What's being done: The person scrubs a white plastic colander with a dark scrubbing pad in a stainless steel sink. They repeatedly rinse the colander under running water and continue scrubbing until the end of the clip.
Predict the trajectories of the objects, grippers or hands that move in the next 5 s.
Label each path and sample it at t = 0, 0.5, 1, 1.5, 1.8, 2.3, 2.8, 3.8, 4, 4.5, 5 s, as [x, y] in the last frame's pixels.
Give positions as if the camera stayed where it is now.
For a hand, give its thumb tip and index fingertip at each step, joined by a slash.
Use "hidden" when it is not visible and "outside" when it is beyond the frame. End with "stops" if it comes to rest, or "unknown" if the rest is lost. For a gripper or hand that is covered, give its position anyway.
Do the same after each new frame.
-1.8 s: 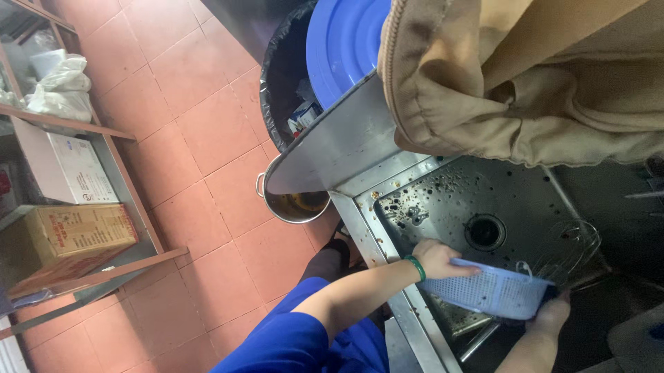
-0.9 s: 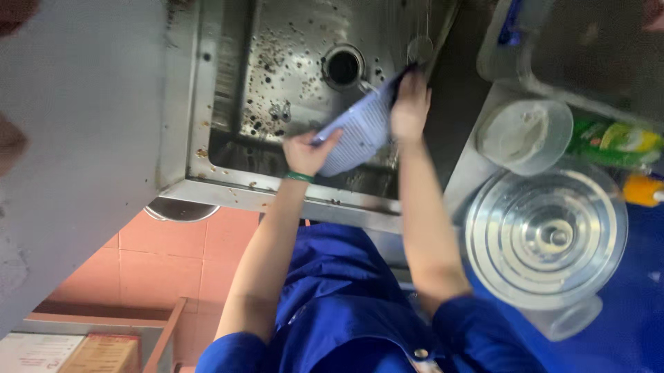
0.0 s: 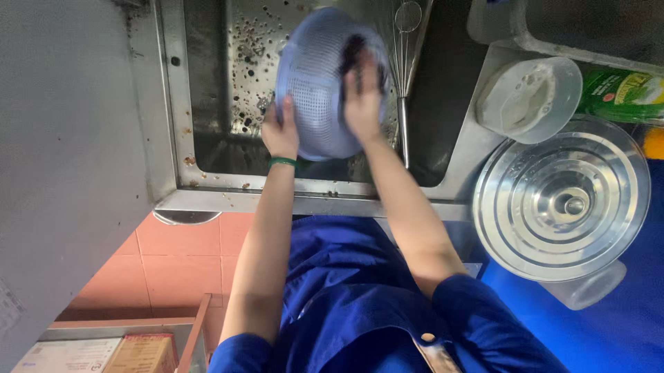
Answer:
pale blue plastic colander: [327, 83] [297, 85] [299, 89] [300, 88] [310, 83] [352, 82] [333, 102] [330, 95] [319, 100] [314, 87] [313, 83]
dark scrubbing pad: [356, 56] [343, 58] [335, 51] [349, 56] [339, 135] [346, 102] [357, 96] [374, 55] [345, 83] [348, 69] [332, 85]
left hand: [289, 104]/[284, 105] [259, 89]/[266, 116] [255, 90]/[266, 117] [260, 89]/[272, 115] [274, 92]/[274, 104] [322, 117]/[313, 114] [318, 114]/[299, 116] [291, 114]/[284, 103] [288, 80]/[277, 94] [272, 88]/[272, 106] [275, 103]/[273, 113]
right hand: [357, 76]/[365, 55] [345, 71]/[347, 56] [336, 70]/[333, 51] [356, 64]/[353, 50] [346, 139]/[346, 132] [352, 115]/[358, 102] [366, 105]/[368, 89] [378, 33]/[378, 26] [348, 90]/[346, 85] [351, 76]/[354, 67] [327, 97]/[334, 88]

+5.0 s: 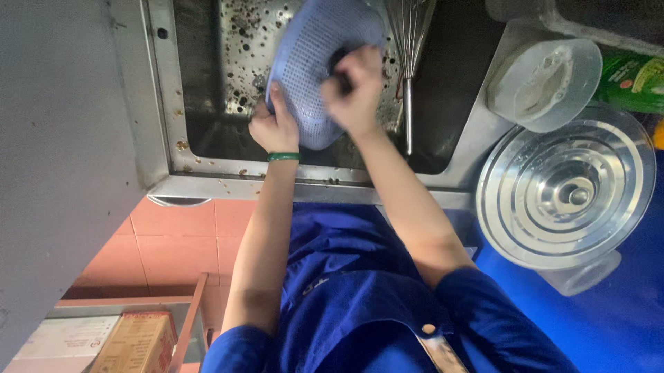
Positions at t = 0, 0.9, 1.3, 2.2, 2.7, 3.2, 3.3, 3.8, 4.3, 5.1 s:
pale blue plastic colander: [320, 67] [326, 70] [308, 75] [316, 33] [317, 43] [330, 66] [338, 68] [331, 66] [322, 70] [340, 75]
dark scrubbing pad: [341, 70] [389, 33] [344, 56] [411, 110] [400, 81] [310, 89] [285, 93] [267, 50] [359, 76] [321, 94]
left hand: [280, 89]/[277, 100] [271, 82]/[273, 90] [251, 93]/[259, 101] [331, 119]/[334, 97] [270, 75]/[260, 68] [286, 122]/[271, 106] [285, 125]/[274, 110] [286, 129]/[279, 113] [282, 125]/[262, 102] [291, 133]/[289, 128]
right hand: [335, 83]/[343, 74] outside [361, 62]/[365, 48] [422, 92]/[417, 90] [422, 61]/[405, 56] [324, 108]/[323, 90] [297, 113]/[293, 99] [278, 60]/[282, 48] [351, 120]/[356, 99] [343, 110]/[339, 93]

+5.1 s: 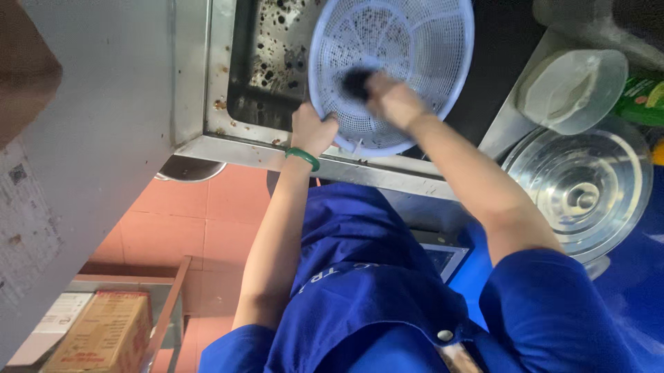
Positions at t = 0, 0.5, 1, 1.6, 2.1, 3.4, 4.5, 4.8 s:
pale blue plastic colander: [389, 64] [375, 64] [377, 68] [400, 71] [411, 71] [359, 21] outside outside
dark scrubbing pad: [358, 84] [389, 46] [413, 48] [416, 90] [393, 100] outside outside outside
left hand: [331, 114]/[327, 111] [328, 116]/[310, 86] [326, 118]/[305, 85] [326, 127]/[317, 105] [332, 130]/[319, 103] [315, 99]/[274, 63] [375, 40]/[342, 33] outside
right hand: [377, 102]/[376, 85] [385, 76]/[386, 59] [398, 71]/[400, 69] [397, 112]/[410, 103] [373, 116]/[384, 110] [596, 115]/[621, 124] outside outside

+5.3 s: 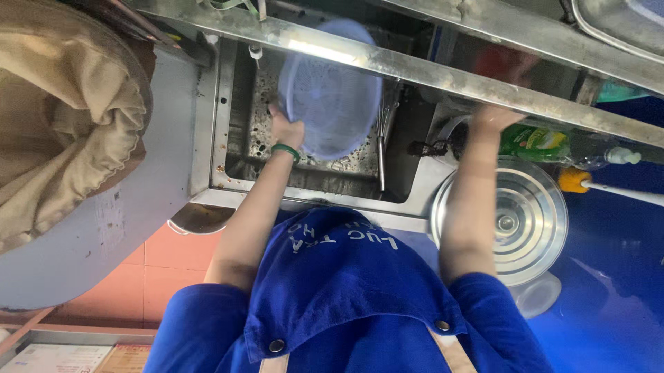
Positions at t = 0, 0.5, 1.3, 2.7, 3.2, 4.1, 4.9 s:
pale blue plastic colander: [329, 93] [328, 104] [329, 99] [326, 83] [297, 132] [336, 86] [328, 76]
pink plastic cup: [502, 64] [484, 59] [530, 65] [509, 70] [496, 65] [467, 45] [464, 48]
left hand: [300, 116]/[278, 98] [319, 115]/[322, 81] [293, 99]/[283, 98] [281, 110]/[274, 68] [261, 149]/[273, 116] [280, 107]/[269, 76] [280, 96]/[264, 78]
right hand: [487, 86]/[501, 80] [474, 72]/[477, 59] [516, 70]/[534, 64] [498, 62]/[513, 57] [491, 75]/[511, 70] [471, 63]/[479, 48] [463, 44]/[465, 36]

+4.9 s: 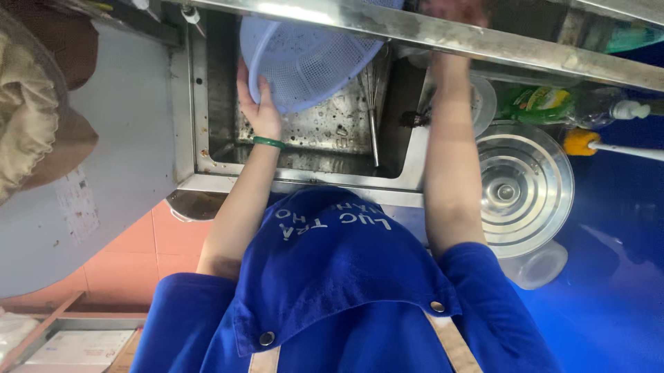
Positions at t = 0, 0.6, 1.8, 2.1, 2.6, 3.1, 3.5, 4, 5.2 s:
pale blue plastic colander: [311, 54] [301, 56] [325, 66] [311, 75] [334, 105] [340, 83] [316, 82] [318, 85] [296, 73]
pink plastic cup: [454, 12] [505, 16] [385, 17] [518, 28] [482, 27] [369, 33] [520, 37] [488, 28] [507, 34]
left hand: [262, 79]/[244, 60] [280, 99]/[268, 94] [328, 83]/[350, 101] [295, 82]/[325, 108] [336, 98]/[341, 97] [341, 55]/[349, 53] [271, 67]/[291, 71] [306, 97]/[305, 83] [273, 81]/[268, 70]
right hand: [454, 8]/outside [502, 33]/[518, 17] [394, 30]/[395, 25] [492, 42]/[514, 31] [477, 36]/[483, 24] [374, 41]/[358, 29] [524, 53]/[529, 50] [484, 38]/[485, 26] [502, 40]/[514, 31]

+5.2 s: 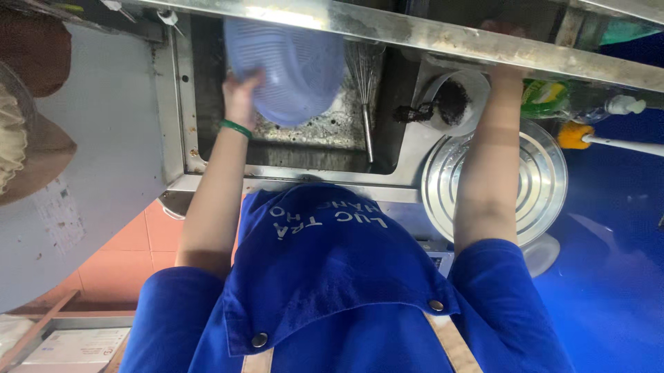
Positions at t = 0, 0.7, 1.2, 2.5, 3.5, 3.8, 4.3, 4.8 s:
pale blue plastic colander: [285, 64] [315, 73] [283, 91] [343, 128] [330, 129] [329, 132] [328, 120] [309, 120]
dark scrubbing pad: [448, 103] [448, 103] [448, 103] [275, 162] [278, 170] [300, 151] [287, 163] [276, 158]
pink plastic cup: [503, 28] [350, 56] [493, 15] [493, 15] hidden hidden hidden hidden
left hand: [260, 72]/[256, 60] [320, 113]/[328, 107] [257, 113]/[248, 119] [318, 164]/[284, 133] [316, 167]/[285, 137] [311, 171]/[284, 140] [317, 164]/[289, 135] [301, 167]/[273, 140]
right hand: [498, 34]/[511, 25] [349, 52]/[344, 37] [472, 78]/[485, 73] [318, 136]/[327, 115] [320, 140]/[331, 128] [331, 124]/[348, 117] [328, 140]/[335, 125] [311, 125]/[322, 114]

